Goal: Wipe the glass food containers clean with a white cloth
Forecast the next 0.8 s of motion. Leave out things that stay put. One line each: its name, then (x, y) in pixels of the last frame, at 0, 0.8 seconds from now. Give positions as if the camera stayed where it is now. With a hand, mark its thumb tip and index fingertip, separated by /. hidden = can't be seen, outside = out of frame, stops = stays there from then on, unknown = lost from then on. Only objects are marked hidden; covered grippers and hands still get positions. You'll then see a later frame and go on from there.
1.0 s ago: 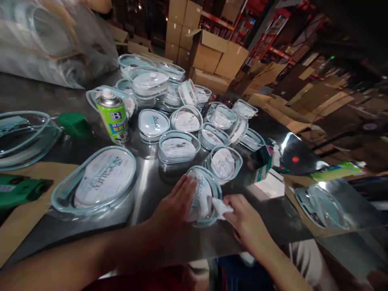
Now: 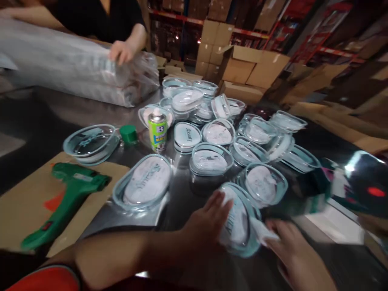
oval glass food container with blue-rimmed lid: (239, 219) (235, 164)
white cloth: (264, 232) (290, 224)
left hand: (230, 238)/(230, 203) (226, 186)/(221, 146)
right hand: (268, 247)/(256, 249) (294, 221)/(277, 205)

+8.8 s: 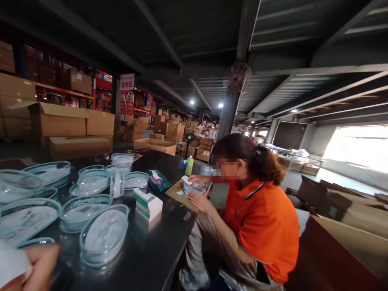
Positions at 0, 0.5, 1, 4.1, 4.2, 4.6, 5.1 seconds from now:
oval glass food container with blue-rimmed lid: hidden hidden outside (25, 262) (25, 266) (20, 251) (18, 247)
white cloth: hidden (55, 219) (111, 183) (68, 251) (64, 257) (61, 237) (74, 223)

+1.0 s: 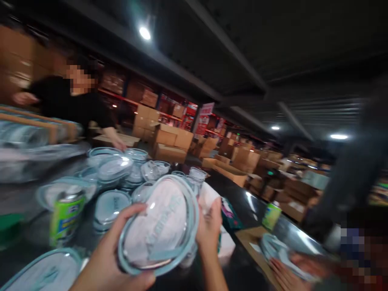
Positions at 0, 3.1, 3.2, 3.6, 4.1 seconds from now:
oval glass food container with blue-rimmed lid: (160, 225) (169, 229) (170, 232) (170, 220) (169, 216)
white cloth: (208, 198) (186, 239) (188, 243) (185, 225) (188, 218)
left hand: (154, 267)/(136, 209) (144, 277)/(151, 207) (144, 283)/(151, 209) (147, 273)/(144, 204) (150, 267)/(144, 201)
right hand: (193, 200)/(197, 194) (183, 235)/(177, 232) (179, 246)/(175, 244) (189, 226)/(182, 216) (193, 219)/(187, 215)

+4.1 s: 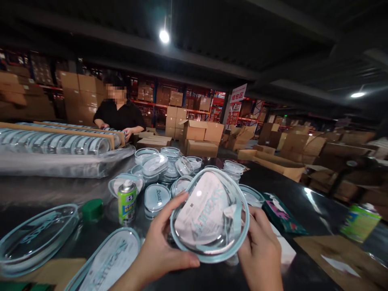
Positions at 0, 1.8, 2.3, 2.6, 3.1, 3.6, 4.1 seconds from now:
oval glass food container with blue-rimmed lid: (210, 215) (186, 194) (193, 198) (195, 216) (197, 226) (197, 233) (191, 229)
white cloth: (232, 220) hidden hidden (259, 212) (246, 219) (239, 221) (241, 215)
left hand: (196, 265)/(183, 197) (158, 193)/(167, 184) (165, 194)/(179, 199) (170, 202)/(177, 203) (176, 208)/(186, 199) (178, 220)/(183, 199) (170, 220)/(174, 198)

